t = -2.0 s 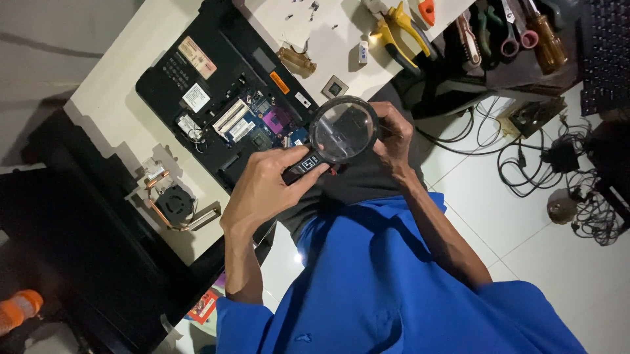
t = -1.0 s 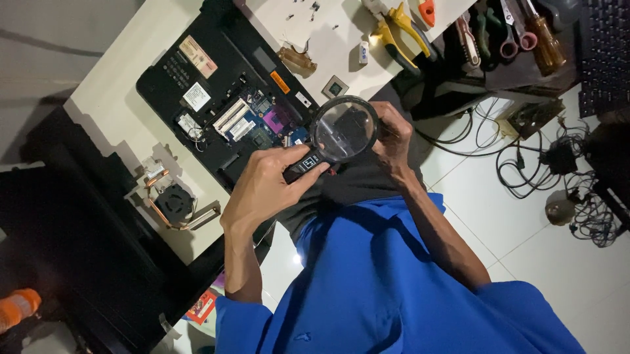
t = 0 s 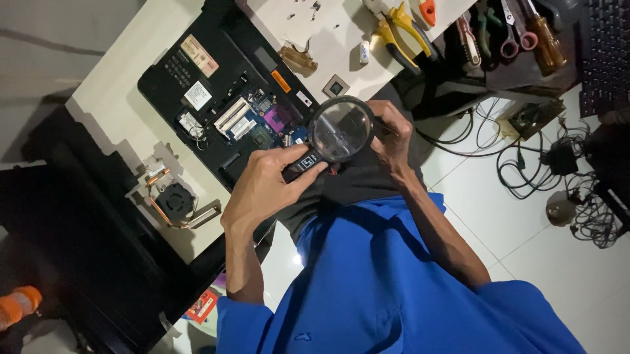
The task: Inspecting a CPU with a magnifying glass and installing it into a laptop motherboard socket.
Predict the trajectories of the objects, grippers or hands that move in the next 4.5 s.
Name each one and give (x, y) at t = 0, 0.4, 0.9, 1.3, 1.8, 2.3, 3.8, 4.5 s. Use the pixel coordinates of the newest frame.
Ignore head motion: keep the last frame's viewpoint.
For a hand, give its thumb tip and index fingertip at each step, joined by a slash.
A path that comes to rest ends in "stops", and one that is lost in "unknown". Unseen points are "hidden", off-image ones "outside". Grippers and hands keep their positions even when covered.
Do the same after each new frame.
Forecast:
black magnifying glass: (331, 138) (248, 103) (216, 89) stops
left hand: (326, 164)/(320, 159) (252, 121)/(246, 140) (222, 109)/(206, 109) (220, 110)/(200, 104) (319, 92)/(333, 72) (332, 97)/(342, 79) stops
right hand: (358, 124)/(362, 113) (351, 120)/(355, 116) (355, 117)/(356, 115) (357, 118)/(359, 114) (362, 119)/(386, 110) (360, 117)/(360, 116) stops

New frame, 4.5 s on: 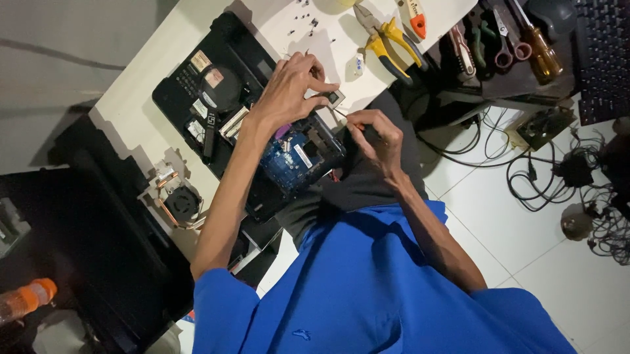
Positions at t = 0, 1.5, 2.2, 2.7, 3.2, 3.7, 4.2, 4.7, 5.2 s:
black magnifying glass: (218, 99) (324, 137) (330, 138) stops
left hand: (327, 104)/(336, 88) (299, 162)/(297, 138) (301, 165)/(304, 142) stops
right hand: (351, 123)/(349, 123) (347, 128)/(352, 123) (349, 146)/(358, 127) (350, 129)/(352, 126) (349, 125)/(355, 128) (351, 127)/(355, 128) (341, 129)/(353, 133) (347, 119)/(352, 128) (351, 121)/(355, 132)

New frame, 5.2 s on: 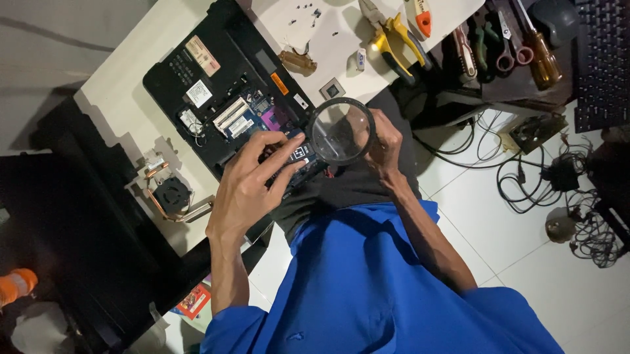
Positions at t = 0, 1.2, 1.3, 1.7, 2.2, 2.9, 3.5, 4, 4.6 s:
black magnifying glass: (330, 138) (329, 134) (330, 134) (335, 131) (340, 130) (338, 130) (332, 134) stops
left hand: (300, 163)/(304, 140) (299, 159)/(305, 135) (300, 160)/(305, 136) (304, 158)/(309, 133) (309, 155)/(314, 131) (307, 155)/(314, 132) (303, 160)/(309, 136) stops
right hand: (352, 119)/(355, 130) (352, 124)/(358, 136) (352, 125)/(358, 135) (355, 133)/(358, 131) (356, 139)/(365, 129) (353, 132)/(366, 129) (349, 127)/(358, 127) stops

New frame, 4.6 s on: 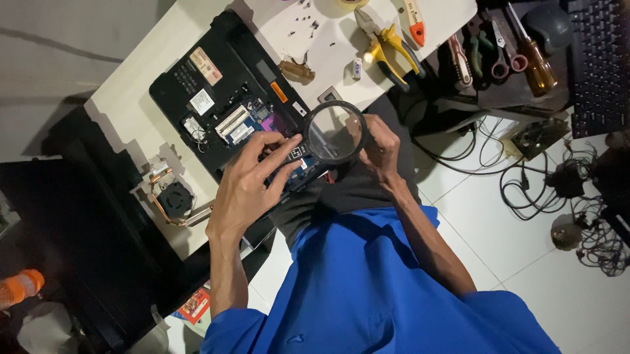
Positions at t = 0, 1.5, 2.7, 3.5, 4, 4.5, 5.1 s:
black magnifying glass: (325, 139) (322, 137) (186, 90) stops
square CPU chip: (330, 95) (330, 95) (330, 95) (331, 100) (332, 102) (259, 125) (246, 144)
left hand: (296, 164)/(300, 141) (293, 163)/(298, 139) (186, 120)/(169, 111) (340, 110)/(322, 87) (340, 106)/(328, 90) (249, 133)/(269, 120) (242, 145)/(259, 136)
right hand: (345, 128)/(359, 138) (349, 136)/(354, 131) (384, 40)/(385, 33) (398, 43)/(392, 32) (508, 296)/(505, 298) (290, 175)/(279, 152) (249, 165)/(236, 148)

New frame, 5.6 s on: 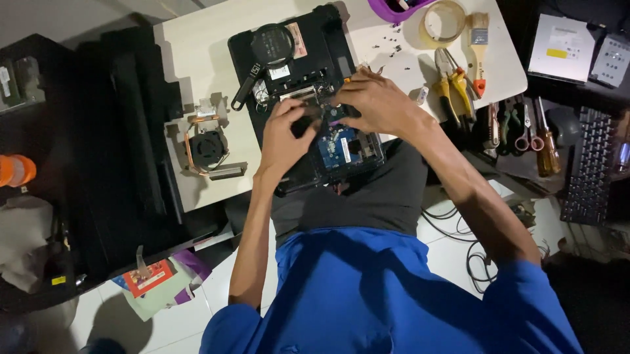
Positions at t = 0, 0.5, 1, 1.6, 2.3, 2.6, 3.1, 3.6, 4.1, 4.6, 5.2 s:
left hand: (317, 122)/(314, 113) (322, 125)/(316, 115) (323, 127)/(318, 111) (325, 127)/(318, 110) (322, 113)/(324, 109) stops

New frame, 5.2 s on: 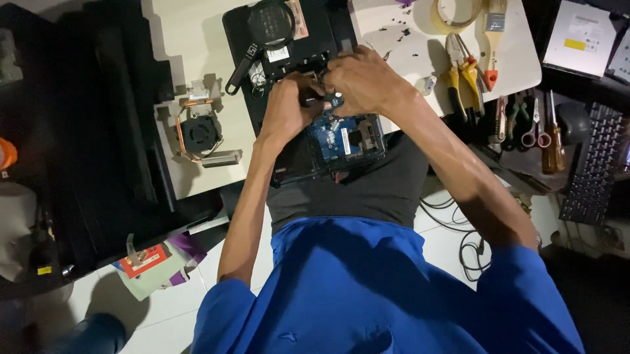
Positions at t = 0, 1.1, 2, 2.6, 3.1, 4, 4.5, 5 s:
left hand: (324, 104)/(324, 96) (305, 116)/(315, 108) (309, 128)/(313, 117) (308, 129)/(306, 117) (307, 128)/(304, 118) (307, 129)/(303, 120) stops
right hand: (337, 113)/(337, 92) (336, 117)/(331, 97) (331, 117)/(327, 100) (332, 116)/(321, 98) stops

